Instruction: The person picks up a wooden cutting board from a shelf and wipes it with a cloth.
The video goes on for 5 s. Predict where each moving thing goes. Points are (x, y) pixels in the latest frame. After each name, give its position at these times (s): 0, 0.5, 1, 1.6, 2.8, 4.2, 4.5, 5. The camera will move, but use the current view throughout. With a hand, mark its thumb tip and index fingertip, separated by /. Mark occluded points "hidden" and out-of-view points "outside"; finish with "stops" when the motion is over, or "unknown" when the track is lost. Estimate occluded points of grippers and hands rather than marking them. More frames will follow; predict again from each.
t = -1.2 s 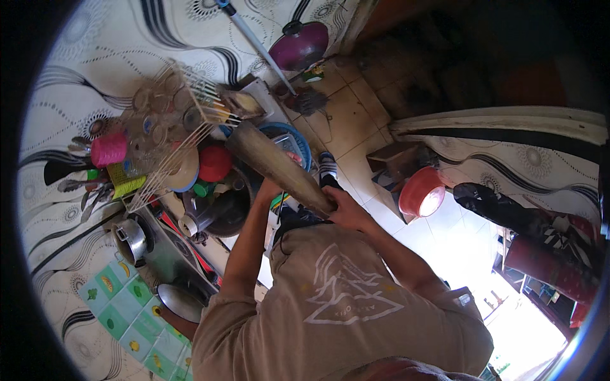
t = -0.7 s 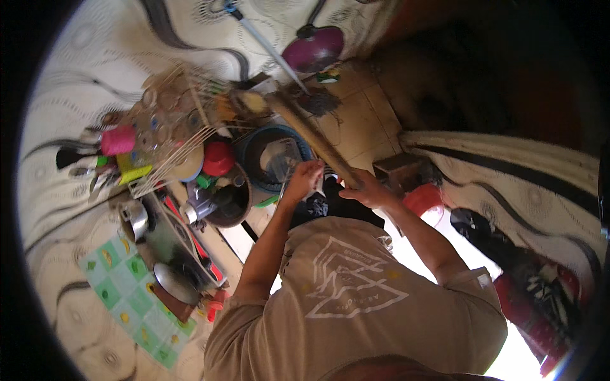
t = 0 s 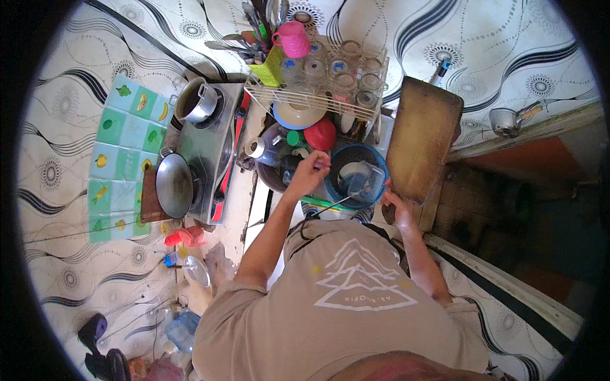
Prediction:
wooden cutting board: (422, 141) (426, 168) (422, 181) (407, 171) (406, 154) (412, 188) (413, 191) (413, 176)
wooden-handled knife: hidden hidden hidden (233, 52) (319, 158) (357, 174) (361, 177) (363, 171)
bunch of metal spoons: (227, 46) (227, 46) (227, 46) (227, 46) (227, 46) (235, 28) (234, 29) (242, 25)
left hand: (327, 171)/(328, 160) (250, 54)/(247, 44) (268, 68)/(264, 61) (225, 49)/(231, 49) (308, 177)/(306, 161) (241, 33)/(239, 35) (242, 35)/(239, 37) (250, 36)/(243, 36)
right hand: (384, 194)/(386, 184) (371, 203)/(374, 195) (365, 214)/(369, 207) (351, 211)/(359, 206) (310, 195)/(328, 185) (326, 194)/(345, 192) (329, 197)/(349, 195) (331, 190)/(350, 192)

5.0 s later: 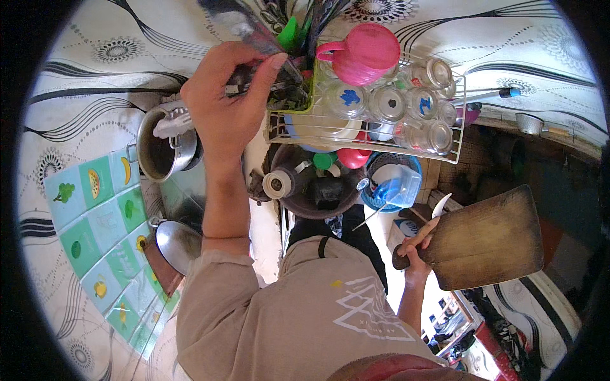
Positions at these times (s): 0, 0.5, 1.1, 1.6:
wooden cutting board: (484, 239) (483, 233) (490, 244) (481, 267)
wooden-handled knife: (433, 221) (429, 218) (429, 224) (410, 254)
bunch of metal spoons: (248, 31) (310, 29) (318, 19) hidden
left hand: (275, 58)/(257, 58) (306, 63)/(299, 52) (235, 133)/(216, 124) (387, 281)/(395, 270)
right hand: (406, 247)/(422, 243) (403, 246)/(420, 241) (399, 250)/(421, 246) (382, 276)/(407, 271)

